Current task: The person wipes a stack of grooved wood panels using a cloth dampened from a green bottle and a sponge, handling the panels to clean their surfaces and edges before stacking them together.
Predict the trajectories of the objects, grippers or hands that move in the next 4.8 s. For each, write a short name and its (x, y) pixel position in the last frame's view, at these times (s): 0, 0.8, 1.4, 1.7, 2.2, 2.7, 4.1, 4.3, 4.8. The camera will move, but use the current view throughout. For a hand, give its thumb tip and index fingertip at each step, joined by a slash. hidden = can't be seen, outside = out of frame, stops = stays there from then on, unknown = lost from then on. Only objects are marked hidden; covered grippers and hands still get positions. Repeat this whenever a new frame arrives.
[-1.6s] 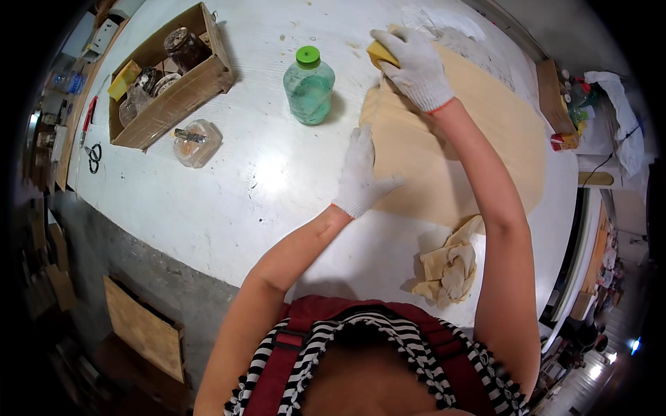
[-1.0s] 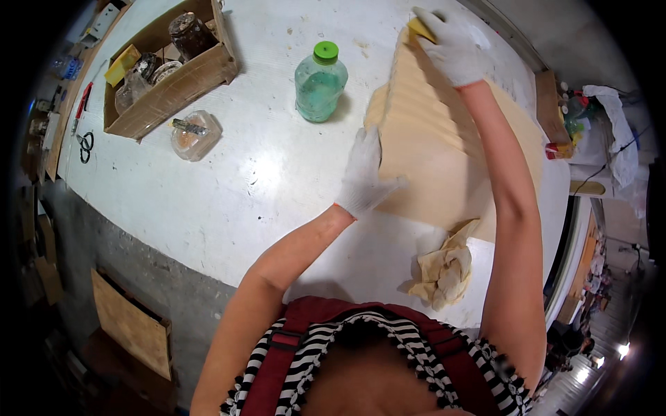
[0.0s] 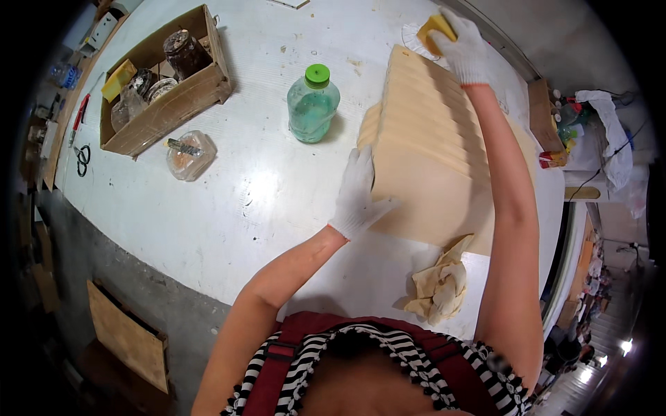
yellow sponge: (435, 33) (382, 33) (547, 150) (423, 114) (548, 181) (534, 189) (541, 219) (535, 232) (400, 243)
stack of light wood panels: (442, 156) (448, 165) (447, 161) (458, 168) (455, 171) (457, 168) (457, 173) (452, 171) (468, 185)
left hand: (397, 196)/(391, 154) (390, 201)/(374, 159) (381, 199)/(365, 165) (382, 195)/(368, 163) (384, 194)/(370, 160) (377, 191)/(361, 160) (380, 188)/(365, 155) (384, 191)/(365, 154) (406, 266)/(398, 238)
right hand: (430, 33)/(434, 9) (385, 40)/(393, 25) (547, 147)/(552, 143) (434, 133)/(430, 114) (546, 179)/(550, 170) (528, 192)/(534, 185) (537, 217)/(546, 212) (544, 239)/(543, 231) (418, 264)/(418, 242)

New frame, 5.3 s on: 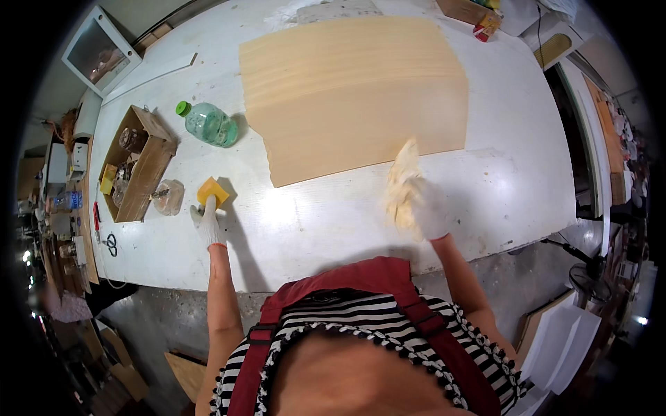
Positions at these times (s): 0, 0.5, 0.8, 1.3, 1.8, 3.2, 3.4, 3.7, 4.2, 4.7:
pale yellow cloth: (406, 190) (430, 81) (260, 112) (482, 77) (316, 67) (421, 36) (455, 41) (410, 38) (265, 60) (459, 39)
stack of light wood panels: (354, 96) (337, 94) (355, 93) (349, 92) (342, 92) (351, 89) (344, 90) (330, 88) (338, 87) (338, 89)
left hand: (212, 197)/(200, 201) (308, 147)/(266, 122) (313, 151)/(284, 129) (306, 139)/(285, 123) (309, 141)/(281, 120) (297, 151)/(284, 139) (301, 150)/(285, 138) (307, 143)/(284, 120) (310, 142)/(282, 116) (301, 147)/(287, 132)
right hand: (416, 199)/(418, 179) (431, 77)/(437, 66) (270, 116)/(268, 110) (480, 67)/(481, 60) (284, 82)/(297, 60) (417, 30)/(422, 29) (464, 33)/(472, 37) (408, 20)/(410, 19) (247, 48)/(256, 46) (456, 29)/(464, 26)

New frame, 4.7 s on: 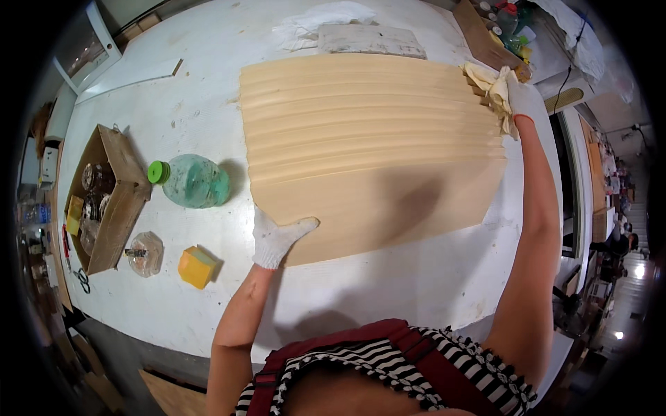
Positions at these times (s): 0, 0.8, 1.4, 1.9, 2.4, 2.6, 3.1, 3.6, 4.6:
pale yellow cloth: (492, 90) (250, 97) (503, 107) (301, 86) (341, 111) (484, 105) (459, 119) (241, 160) (483, 150)
left hand: (312, 218)/(294, 194) (326, 215)/(279, 167) (316, 219)/(285, 183) (323, 212)/(286, 171) (310, 212)/(290, 188) (314, 213)/(290, 184) (319, 214)/(284, 175) (311, 210)/(287, 181) (292, 208)/(270, 184)
right hand: (493, 80)/(500, 77) (231, 84)/(244, 85) (508, 87)/(506, 91) (270, 102)/(277, 90) (358, 93)/(357, 82) (498, 100)/(501, 97) (428, 106)/(437, 86) (254, 142)/(239, 127) (493, 142)/(494, 132)

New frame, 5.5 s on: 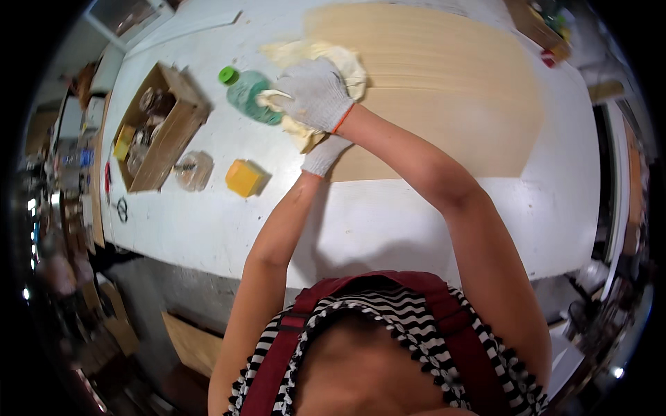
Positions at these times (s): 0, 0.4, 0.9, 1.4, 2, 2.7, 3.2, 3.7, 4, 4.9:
pale yellow cloth: (315, 88) (460, 100) (416, 83) (549, 130) (535, 129) (533, 126) (530, 111) (369, 70) (523, 73) (300, 55)
stack of light wood panels: (421, 94) (417, 99) (428, 98) (417, 99) (404, 101) (418, 95) (414, 90) (430, 92) (423, 88) (421, 89)
left hand: (352, 125)/(331, 103) (351, 132)/(335, 114) (344, 135)/(327, 114) (334, 134)/(320, 113) (325, 157)/(309, 138) (337, 140)/(320, 124) (347, 141)/(316, 115) (357, 140)/(312, 115) (369, 137)/(332, 113) (375, 139)/(335, 112)
right hand: (284, 98)/(284, 91) (466, 97)/(458, 85) (388, 103)/(389, 78) (563, 117)/(564, 115) (551, 125)/(548, 117) (548, 125)/(548, 117) (530, 117)/(535, 105) (343, 74)/(343, 66) (531, 66)/(532, 69) (285, 31)/(290, 24)

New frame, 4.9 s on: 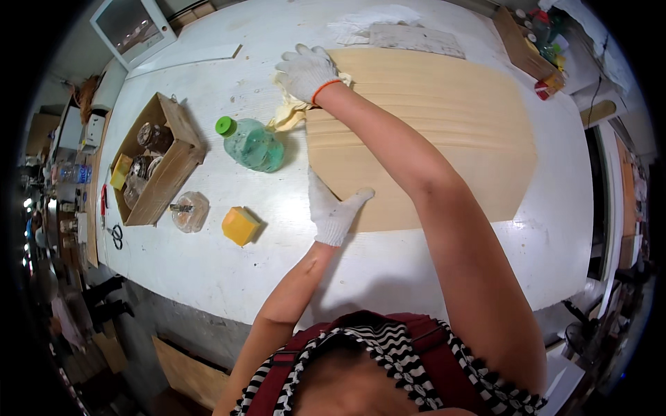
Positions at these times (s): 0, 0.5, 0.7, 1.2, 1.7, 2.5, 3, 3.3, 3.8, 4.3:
pale yellow cloth: (299, 100) (503, 86) (488, 68) (334, 70) (518, 92) (301, 84) (477, 71) (500, 81) (351, 55) (535, 100)
left hand: (372, 192)/(333, 163) (364, 191)/(326, 164) (361, 194)/(322, 166) (357, 192)/(322, 167) (361, 193)/(326, 169) (371, 192)/(333, 161) (364, 194)/(327, 166) (364, 193)/(327, 165) (369, 192)/(327, 160) (363, 191)/(326, 165)
right hand: (285, 74)/(291, 66) (522, 83)/(527, 85) (490, 49)/(491, 42) (321, 57)/(323, 51) (513, 78)/(513, 74) (276, 67)/(286, 65) (482, 69)/(481, 65) (506, 75)/(510, 80) (296, 69)/(308, 69) (535, 87)/(538, 90)

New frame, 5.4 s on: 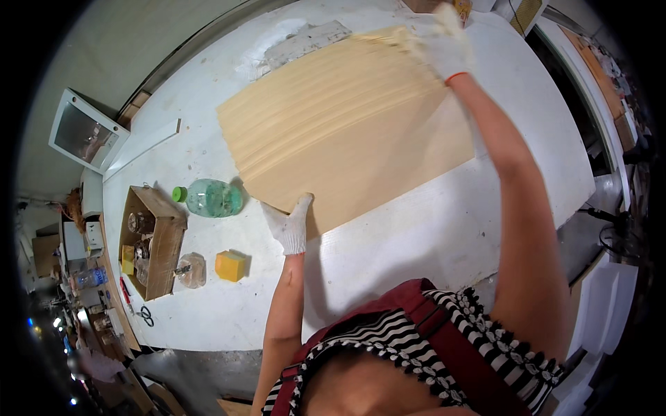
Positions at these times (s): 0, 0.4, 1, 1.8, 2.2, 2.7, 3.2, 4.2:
pale yellow cloth: (425, 44) (354, 108) (510, 113) (520, 127) stops
stack of light wood panels: (346, 130) (358, 128) (352, 131) (351, 129) (351, 133) (350, 149) (369, 192) (378, 215)
left hand: (311, 194)/(275, 185) (305, 194)/(266, 185) (306, 195)/(272, 187) (226, 174)/(248, 159) (272, 232)/(294, 219) (285, 264)/(305, 252) (293, 294)/(310, 278) (300, 299)/(315, 285)
right hand: (426, 49)/(425, 51) (319, 145)/(311, 135) (520, 93)/(525, 88) (418, 35)/(408, 46) (458, 80)/(440, 85) (474, 141)/(445, 143) (498, 158)/(462, 160) unknown

